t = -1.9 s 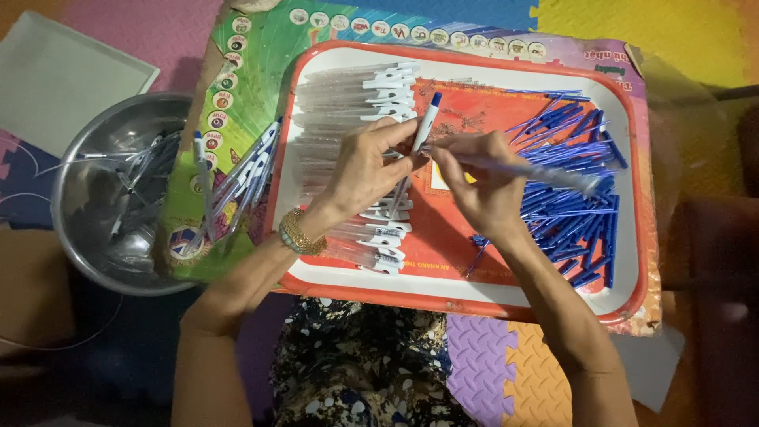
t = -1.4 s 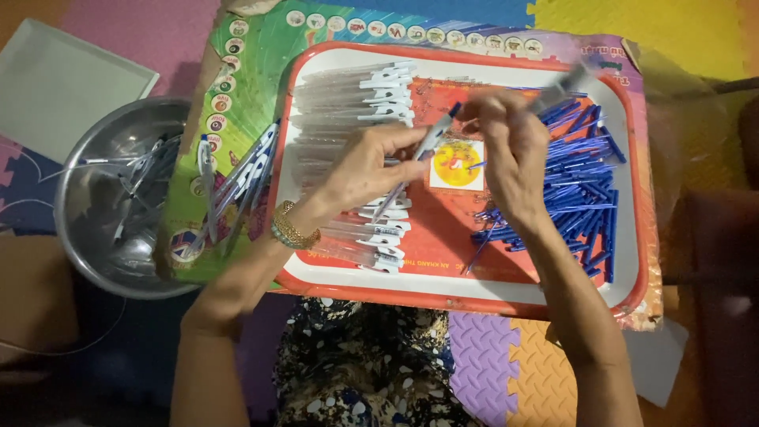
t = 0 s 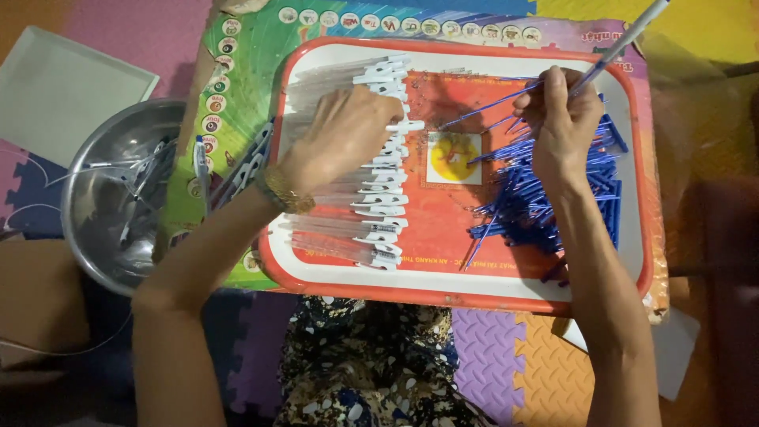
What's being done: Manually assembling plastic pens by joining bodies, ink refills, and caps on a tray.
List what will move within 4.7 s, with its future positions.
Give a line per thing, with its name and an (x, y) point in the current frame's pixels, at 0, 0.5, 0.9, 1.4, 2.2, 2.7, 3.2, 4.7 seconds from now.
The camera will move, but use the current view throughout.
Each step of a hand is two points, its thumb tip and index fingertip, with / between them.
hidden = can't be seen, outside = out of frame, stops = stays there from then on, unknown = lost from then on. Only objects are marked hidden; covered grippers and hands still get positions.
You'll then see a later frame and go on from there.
blue and white ballpoint pen: (607, 57) (600, 62) (666, 61) (668, 78) (453, 107) (538, 125) (520, 149) (598, 50)
clear pen with white clip: (362, 128) (347, 117) hidden hidden hidden hidden hidden hidden
clear pen with white clip: (204, 187) (204, 187) (204, 183) (203, 178) (393, 159) (396, 165) (403, 168) (392, 210)
thin blue ink refill: (489, 107) (505, 96) (530, 88) hidden hidden hidden hidden hidden
left hand: (375, 122)/(393, 116) (360, 120)/(373, 111) (296, 113)/(280, 81) (224, 169)/(204, 145) (398, 156)/(406, 128) (407, 162)/(421, 135) (420, 179)/(428, 139) (408, 207)/(431, 142)
right hand: (554, 72)/(543, 79) (544, 78)/(538, 73) (607, 64)/(606, 56) (621, 89)/(614, 93) (415, 121)/(409, 154) (476, 122)/(478, 128) (440, 150)/(455, 144) (575, 64)/(563, 80)

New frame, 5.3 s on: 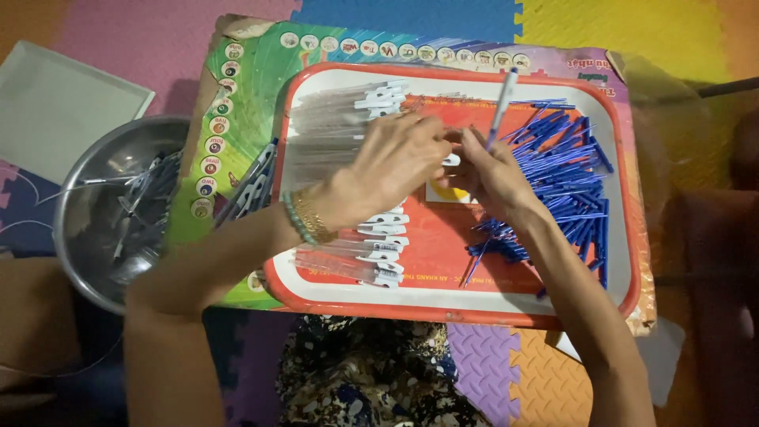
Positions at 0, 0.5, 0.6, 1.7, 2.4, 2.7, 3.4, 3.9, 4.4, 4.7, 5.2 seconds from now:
blue and white ballpoint pen: (495, 125) (475, 133) (481, 135) (518, 132) (596, 132) (566, 126) (577, 156) (462, 169) (503, 161) (504, 167) (492, 190)
clear pen with white clip: (406, 158) (402, 140) (398, 119) (351, 159) hidden hidden hidden hidden hidden hidden hidden
clear pen with white clip: hidden hidden hidden hidden hidden (251, 193) (296, 146) (394, 177) (393, 176) (399, 179) (400, 181)
thin blue ink refill: hidden hidden hidden (462, 159) (535, 135) hidden hidden hidden hidden hidden hidden
left hand: (448, 162)/(445, 154) (431, 152)/(425, 154) (420, 136)/(416, 134) (390, 169)/(396, 150) (283, 144)/(284, 118) (269, 165)/(266, 156) (299, 145)/(305, 117) (391, 187)/(398, 142) (400, 182)/(408, 159) (407, 189)/(413, 162) (408, 188)/(412, 162)
right hand: (469, 131)/(447, 132) (454, 139)/(440, 149) (455, 138)/(442, 150) (482, 155)/(476, 158) (579, 143)/(574, 133) (543, 141)/(535, 136) (509, 132)/(493, 160) (384, 180)/(390, 163) (430, 170)/(444, 164) (424, 168)/(437, 162) (415, 171)/(425, 174)

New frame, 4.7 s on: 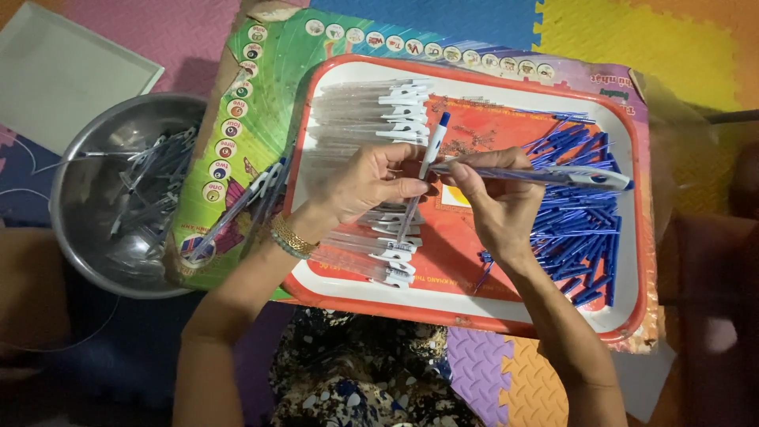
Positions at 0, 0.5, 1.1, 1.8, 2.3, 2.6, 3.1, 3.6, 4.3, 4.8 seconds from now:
blue and white ballpoint pen: (534, 176) (518, 198) (530, 126) (605, 144) (505, 139) (502, 143) (552, 123) (532, 128) (613, 154) (597, 155)
clear pen with white clip: (421, 178) (420, 180) (421, 202) (418, 207) (428, 127) (428, 120) (353, 97) (369, 140) hidden hidden
thin blue ink refill: hidden hidden hidden hidden hidden hidden (494, 137) (477, 150) (553, 153) hidden
left hand: (429, 189)/(436, 161) (427, 187)/(434, 161) (431, 203)/(444, 173) (421, 214)/(450, 156) (460, 178)/(448, 146) (454, 145)/(445, 143) (378, 99)/(369, 117) (422, 162)/(422, 144) (275, 145)/(278, 118) (259, 197)/(251, 183)
right hand: (450, 169)/(463, 164) (440, 171)/(450, 176) (482, 147)/(466, 141) (579, 154)/(602, 149) (487, 141)/(462, 145) (478, 147)/(465, 156) (513, 136)/(507, 146) (497, 147)/(493, 156) (591, 167)/(590, 155) (572, 164)/(563, 158)

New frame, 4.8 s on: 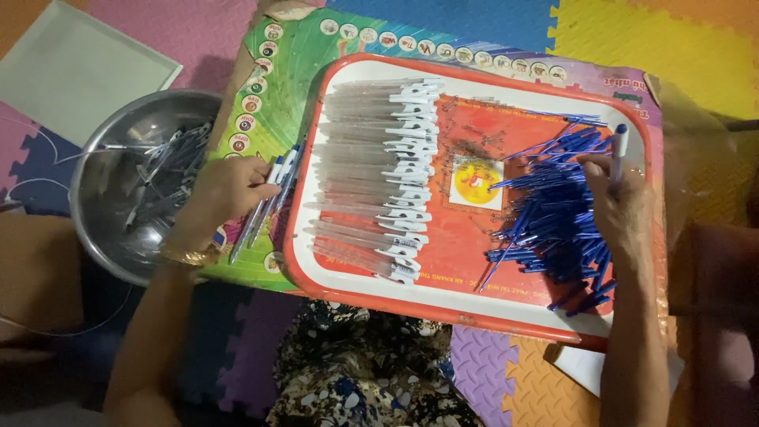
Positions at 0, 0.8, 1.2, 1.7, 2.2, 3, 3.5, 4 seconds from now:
blue and white ballpoint pen: (617, 160) (475, 180) (504, 170) (555, 178) (538, 204) (552, 102) (641, 122) (616, 108)
clear pen with white clip: (255, 196) (434, 171) (437, 164) (441, 173) (439, 177) (434, 224) (426, 207) (413, 163)
thin blue ink refill: hidden hidden hidden hidden hidden hidden (484, 156) (538, 132)
blue pen plunger cap: hidden (445, 102) (453, 100) (463, 115) (461, 120) (496, 158) hidden hidden
left hand: (274, 193)/(267, 178) (434, 160)/(438, 124) (449, 174)/(456, 144) (454, 184)/(457, 161) (452, 187)/(453, 166) (450, 222)/(475, 161) (440, 209)/(474, 158) (429, 163)/(449, 148)
right hand: (590, 168)/(581, 162) (430, 203)/(433, 198) (448, 191)/(459, 200) (478, 171)/(494, 166) (463, 173)/(476, 180) (537, 117)/(520, 129) (607, 134)/(625, 124) (588, 116)/(577, 120)

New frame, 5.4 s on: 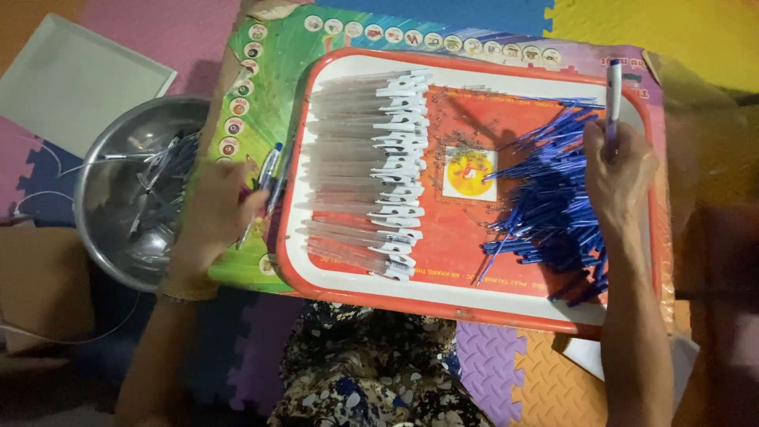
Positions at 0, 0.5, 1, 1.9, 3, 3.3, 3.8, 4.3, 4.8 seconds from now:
blue and white ballpoint pen: (612, 113) (632, 128) (536, 145) (493, 220) (657, 103) (591, 125) (595, 96) (567, 113) (564, 110)
clear pen with white clip: (259, 192) (258, 163) (409, 170) (421, 170) (421, 226) (416, 215) (394, 146) (359, 180) hidden
thin blue ink refill: hidden hidden hidden hidden (474, 154) (474, 148) (511, 131) (509, 132) (486, 150)
left hand: (262, 197)/(256, 169) (259, 174)/(260, 174) (409, 175)/(419, 147) (431, 174)/(434, 149) (427, 228)/(449, 175) (424, 211)/(450, 159) (405, 136)/(416, 137) (374, 184)/(383, 176) (448, 181)/(457, 166)
right hand: (594, 128)/(592, 137) (623, 127)/(570, 153) (459, 151)/(473, 146) (436, 170)/(435, 172) (617, 107)/(595, 131) (556, 138)/(552, 123) (555, 110)/(542, 113) (540, 119)/(527, 115) (525, 128)/(510, 128)

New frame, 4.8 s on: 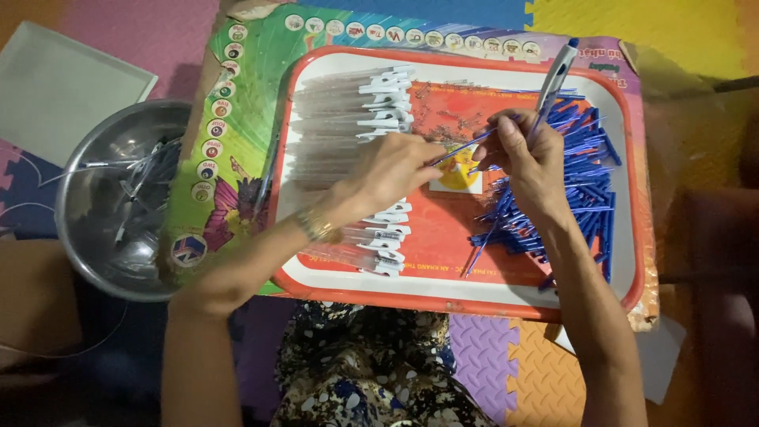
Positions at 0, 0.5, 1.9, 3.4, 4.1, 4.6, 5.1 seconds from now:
blue and white ballpoint pen: (546, 101) (603, 110) (611, 114) (507, 157) (516, 110) (646, 63) (531, 98)
clear pen with white clip: hidden hidden (252, 161) (401, 165) (420, 186) (415, 222) (410, 215)
left hand: (436, 176)/(444, 160) (441, 152)/(444, 144) (260, 169)/(253, 155) (411, 174)/(415, 153) (431, 186)/(443, 163) (423, 223)/(452, 168) (426, 210)/(450, 160)
right hand: (508, 120)/(495, 120) (598, 129)/(602, 135) (579, 125)/(558, 143) (424, 150)/(434, 153) (467, 123)/(451, 118) (611, 71)/(606, 82) (501, 124)/(486, 131)

